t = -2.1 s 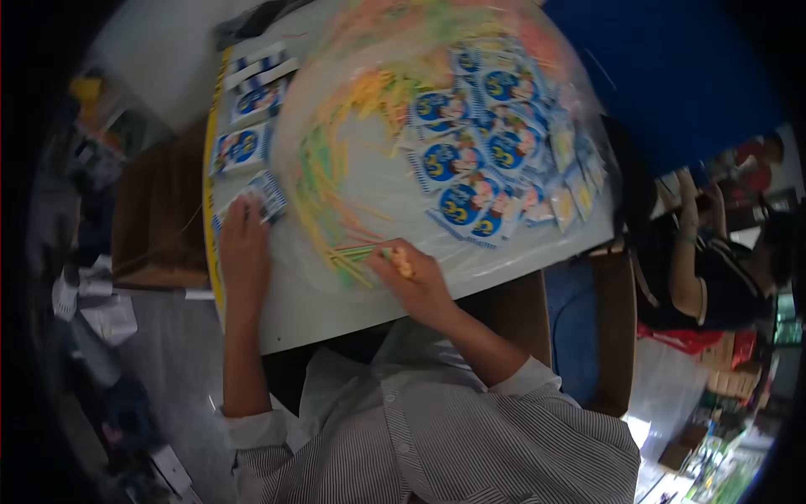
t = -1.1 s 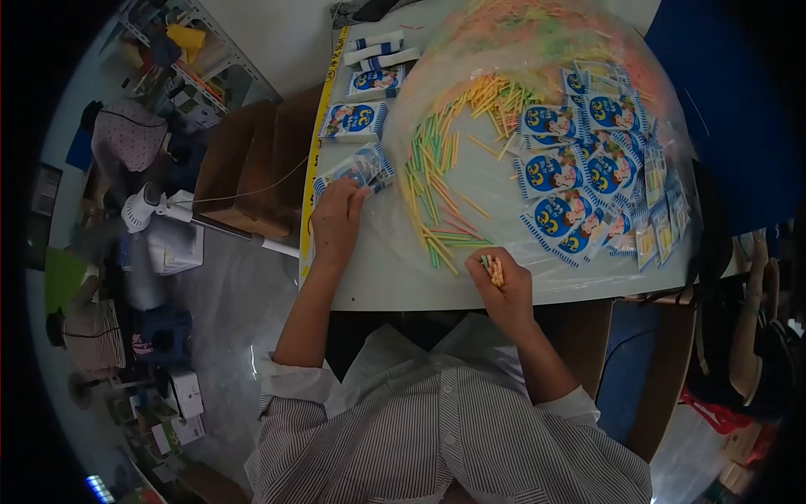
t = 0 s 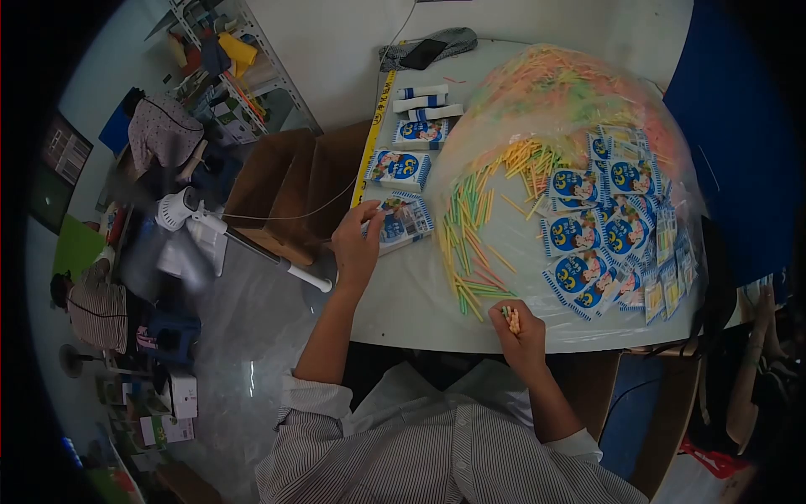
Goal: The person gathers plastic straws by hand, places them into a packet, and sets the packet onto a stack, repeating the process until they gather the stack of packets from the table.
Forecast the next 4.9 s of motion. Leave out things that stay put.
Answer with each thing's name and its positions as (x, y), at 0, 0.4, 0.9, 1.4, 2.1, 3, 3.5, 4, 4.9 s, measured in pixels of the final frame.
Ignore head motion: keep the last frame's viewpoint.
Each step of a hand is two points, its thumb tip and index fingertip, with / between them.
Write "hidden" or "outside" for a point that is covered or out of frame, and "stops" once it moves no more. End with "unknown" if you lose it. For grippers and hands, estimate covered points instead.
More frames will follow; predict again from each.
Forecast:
bunch of colorful straws: (511, 320) (535, 287) (522, 307) (473, 328) (497, 286) (480, 293) (464, 275) (447, 275) hidden
blue and white printed packet: (390, 217) (460, 292) (463, 267) (463, 267) (437, 283) (427, 284) (460, 305) (446, 287) (499, 306)
left hand: (378, 215)/(371, 206) (450, 271)/(440, 265) (479, 302)/(461, 281) (452, 296)/(449, 286) (458, 299)/(449, 287) (465, 291)/(458, 287) (457, 278)/(451, 278) (430, 270)/(427, 274) (471, 303)/(478, 296)
right hand: (492, 314)/(497, 312) (505, 280)/(509, 271) (493, 293)/(504, 292) (464, 315)/(468, 308) (474, 287)/(485, 276) (488, 309)/(493, 284) (465, 293)/(452, 268) (460, 305)/(466, 262) (508, 308)/(507, 293)

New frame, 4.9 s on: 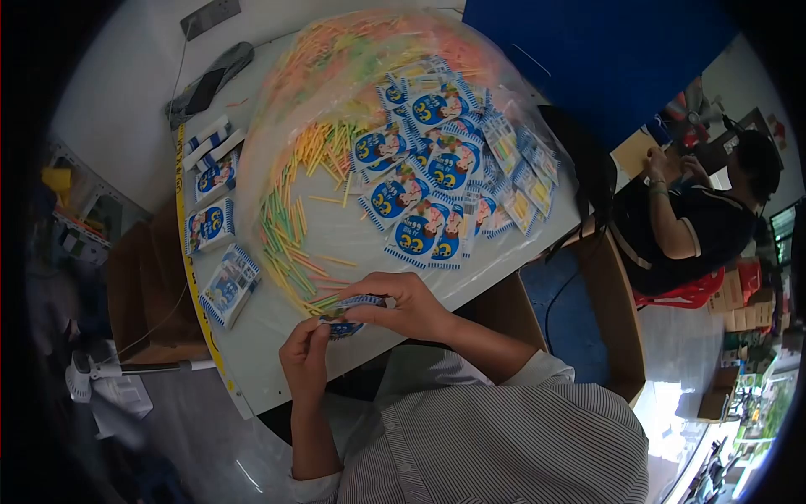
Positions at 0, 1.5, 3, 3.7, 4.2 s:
blue and white printed packet: (349, 315) (539, 161) hidden hidden hidden
bunch of colorful straws: hidden hidden (317, 271) (316, 313) (289, 324)
left hand: (324, 326)/(327, 314) (323, 329)/(322, 323) (304, 306)/(310, 292) (315, 304)/(332, 303) (282, 314)/(300, 309)
right hand: (355, 316)/(345, 302) (545, 176)/(551, 169) (307, 272)/(315, 276) (305, 250)/(304, 240) (291, 240)/(304, 226)

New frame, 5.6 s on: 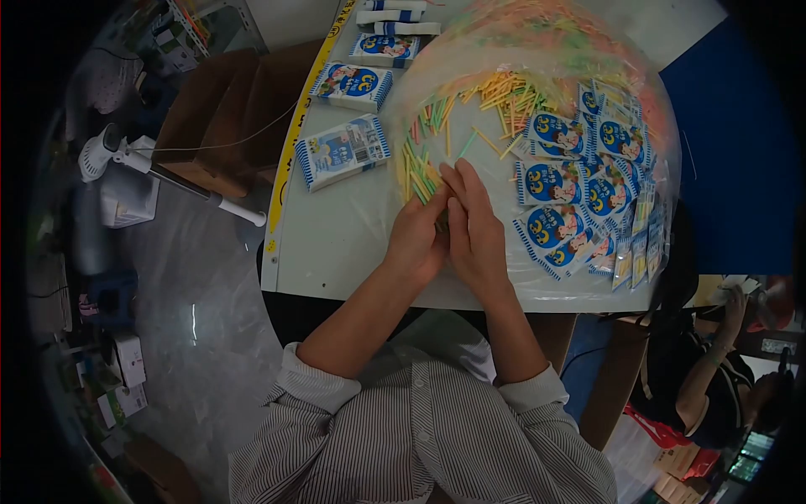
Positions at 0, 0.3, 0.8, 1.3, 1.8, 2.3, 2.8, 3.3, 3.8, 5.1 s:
bunch of colorful straws: (428, 189) (419, 174) (451, 235) (424, 197) (435, 258) (432, 260) (425, 239) (422, 238) (423, 243) (422, 250)
left hand: (438, 184)/(449, 176) (430, 169)/(437, 157) (460, 232)/(471, 230) (439, 188)/(454, 177) (441, 255)/(455, 255) (445, 264)/(456, 260) (436, 247)/(447, 251) (431, 244)/(440, 247) (433, 249)/(440, 245) (435, 255)/(439, 259)
right hand: (455, 200)/(462, 163) (498, 205)/(466, 185) (492, 183)/(447, 173) (506, 210)/(454, 194) (530, 234)/(478, 205) (491, 224)/(452, 214) (443, 239)/(443, 230) (442, 242)/(450, 216) (439, 242)/(437, 230) (441, 243)/(433, 232)

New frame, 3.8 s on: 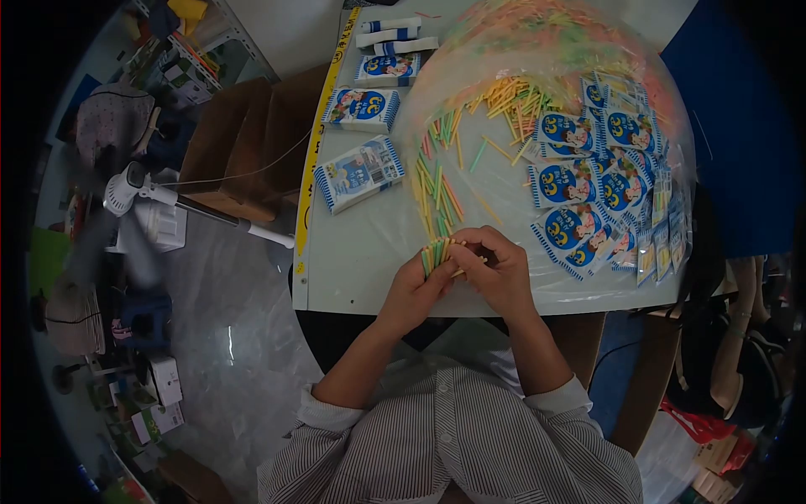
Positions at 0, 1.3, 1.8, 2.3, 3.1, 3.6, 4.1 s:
bunch of colorful straws: (441, 256) (440, 262) (439, 264) (440, 267) (441, 267) (445, 268) (446, 280)
left hand: (451, 261)/(458, 255) (452, 267)/(458, 270) (452, 268)/(458, 274) (453, 269)/(456, 278) (450, 271)/(458, 277) (451, 273)/(460, 281) (455, 291)/(464, 303)
right hand: (455, 254)/(453, 242) (457, 254)/(448, 245) (453, 256)/(444, 247) (455, 256)/(447, 251) (452, 259)/(444, 246) (448, 265)/(438, 245) (441, 276)/(436, 266)

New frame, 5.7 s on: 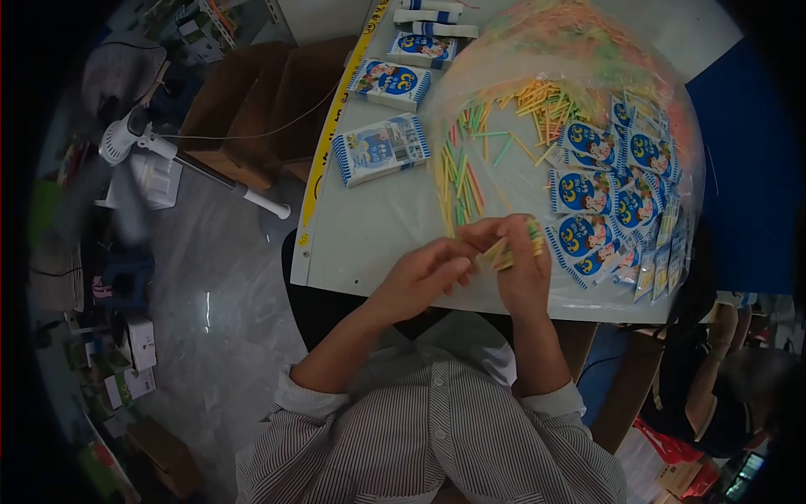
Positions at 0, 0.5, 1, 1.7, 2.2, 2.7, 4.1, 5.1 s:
bunch of colorful straws: (518, 244) (523, 251) (503, 256) (518, 258) (503, 261) (529, 238) hidden hidden
blue and white printed packet: (380, 147) (385, 145) (390, 141) (472, 205) (470, 210) (442, 197) (461, 227) (671, 278)
left hand: (462, 260)/(469, 262) (386, 172)/(385, 158) (371, 163)/(367, 152) (474, 249)/(459, 220) (437, 241)/(430, 226) (445, 221)/(444, 206) (440, 212)/(437, 215) (465, 244)/(467, 224)
right hand: (508, 224)/(489, 238) (498, 242)/(501, 247) (483, 247)/(486, 242) (487, 242)/(506, 248) (462, 258)/(473, 263) (501, 232)/(508, 232) (475, 245)/(504, 176) (672, 287)/(670, 279)

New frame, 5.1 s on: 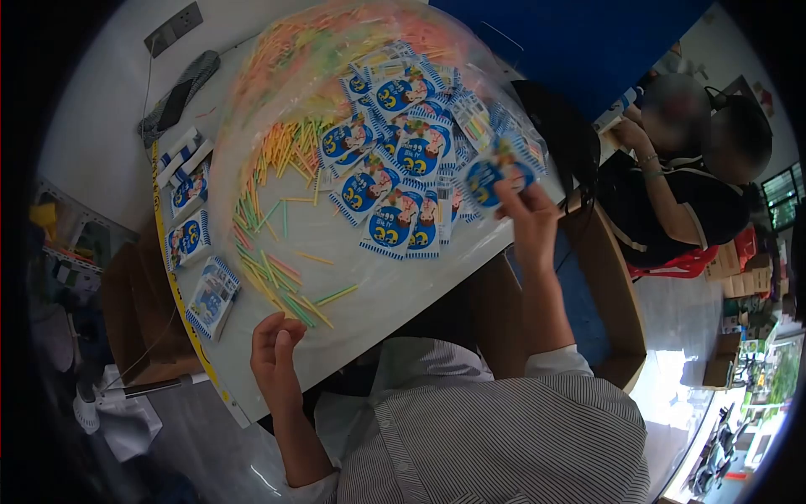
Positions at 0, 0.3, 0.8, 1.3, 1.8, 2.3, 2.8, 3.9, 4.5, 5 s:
blue and white printed packet: (495, 178) (568, 149) (523, 145) (512, 94) (469, 86) hidden hidden hidden hidden hidden
small bunch of colorful straws: hidden hidden hidden hidden hidden hidden (280, 299) (270, 284) (262, 298) (265, 302)
left hand: (283, 330)/(278, 313) (291, 330)/(295, 322) (303, 329)/(307, 323) (305, 332)/(308, 327) (291, 340)/(292, 332) (292, 317)/(287, 310) (268, 323)/(265, 318) (260, 290)/(263, 283) (248, 284)/(262, 278) (259, 291)/(272, 285)
right hand: (501, 185)/(498, 178) (567, 163)/(572, 164) (539, 175)/(543, 157) (520, 116)/(525, 109) (467, 99)/(479, 87) (261, 224)/(251, 220) (286, 281)/(274, 277) (277, 291)/(272, 283) (314, 253)/(314, 246) (298, 195)/(303, 190)

